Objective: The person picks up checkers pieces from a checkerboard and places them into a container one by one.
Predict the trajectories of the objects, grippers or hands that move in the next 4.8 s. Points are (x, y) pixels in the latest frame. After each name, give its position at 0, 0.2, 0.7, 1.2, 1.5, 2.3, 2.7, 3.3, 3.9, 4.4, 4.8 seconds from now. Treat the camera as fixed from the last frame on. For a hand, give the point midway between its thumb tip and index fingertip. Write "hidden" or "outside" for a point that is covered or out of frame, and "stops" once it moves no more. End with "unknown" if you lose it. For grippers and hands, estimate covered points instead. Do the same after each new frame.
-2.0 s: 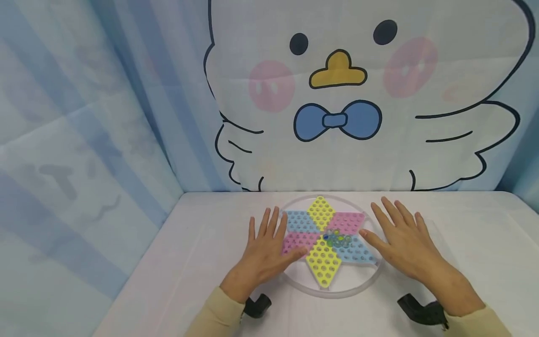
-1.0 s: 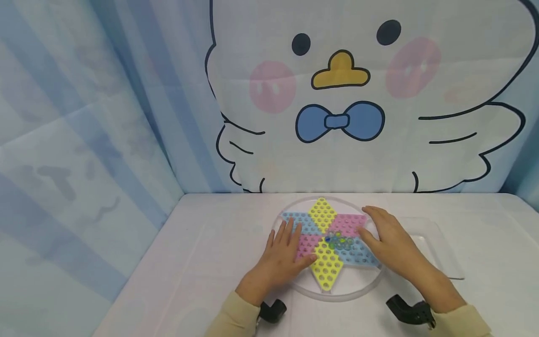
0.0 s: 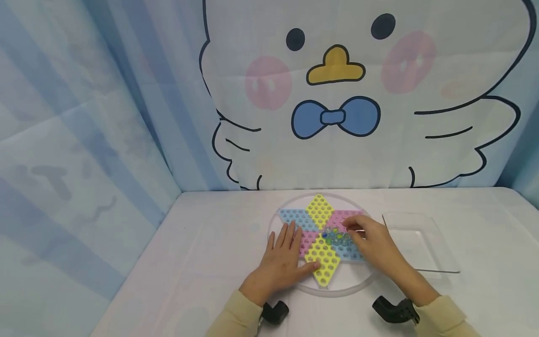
clear glass marble: (347, 237) (347, 237) (346, 236) (345, 236) (345, 234) (349, 223) (357, 217) (384, 211) (393, 214) (394, 217) (396, 222)
right hand: (347, 227) (346, 231) (346, 232) (345, 232) (344, 231) (350, 220) (358, 213) (385, 206) (393, 207) (394, 211) (394, 215)

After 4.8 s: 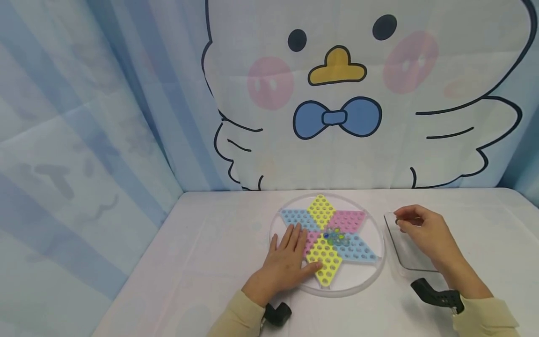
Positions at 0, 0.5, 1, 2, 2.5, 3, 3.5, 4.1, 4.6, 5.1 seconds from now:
clear glass marble: (398, 222) (397, 229) (395, 234) hidden hidden hidden hidden hidden hidden hidden
right hand: (396, 216) (395, 224) (394, 228) (391, 224) (384, 215) (370, 219) (353, 229) (345, 235) stops

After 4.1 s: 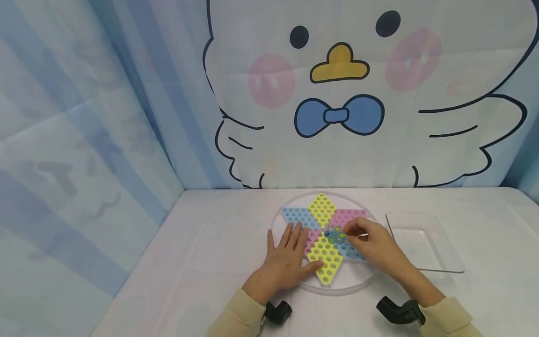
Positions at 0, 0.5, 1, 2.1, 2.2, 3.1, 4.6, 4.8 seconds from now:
clear bluish glass marble: (347, 241) (347, 241) (348, 240) (346, 238) (346, 237) (357, 222) (400, 213) (402, 217)
right hand: (346, 234) (346, 237) (345, 238) (345, 235) (346, 235) (357, 218) (399, 207) (400, 210)

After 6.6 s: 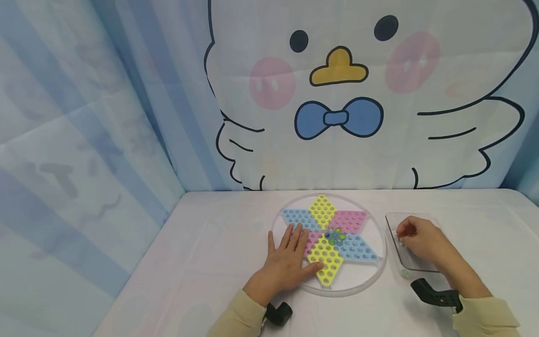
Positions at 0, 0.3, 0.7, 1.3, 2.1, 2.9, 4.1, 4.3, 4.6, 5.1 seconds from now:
clear bluish glass marble: (401, 241) (397, 260) stops
right hand: (399, 234) (398, 232) (396, 218) (382, 213) (355, 226) (344, 230) (342, 233) (342, 233) (343, 232) (345, 229)

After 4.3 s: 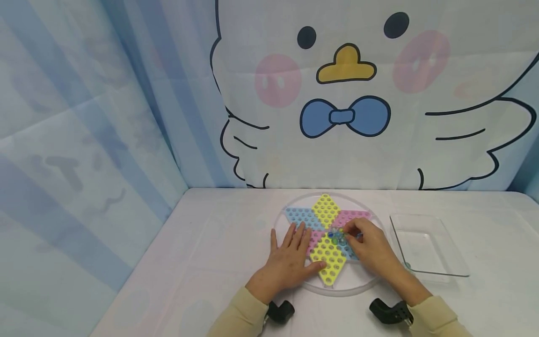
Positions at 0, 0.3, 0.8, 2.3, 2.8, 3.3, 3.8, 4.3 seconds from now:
yellow glass marble: (344, 234) (346, 233) (348, 231) (389, 215) (405, 217) (413, 223) (411, 230) (408, 237)
right hand: (346, 233) (347, 232) (349, 229) (391, 212) (405, 212) (410, 217) (408, 226) (407, 231)

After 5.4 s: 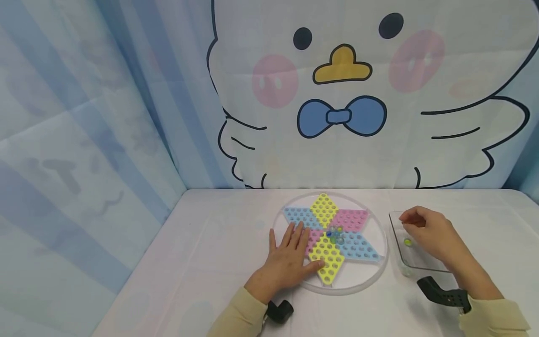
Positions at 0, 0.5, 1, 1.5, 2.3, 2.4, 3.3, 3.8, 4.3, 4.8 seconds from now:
clear greenish glass marble: (341, 241) (341, 241) (341, 241) (341, 241) (341, 241) (341, 241) (340, 240) (340, 239) (341, 238) (346, 229)
right hand: (401, 221) (395, 209) (373, 214) (356, 224) (343, 234) (343, 234) (340, 240) (340, 239) (341, 236) (348, 227)

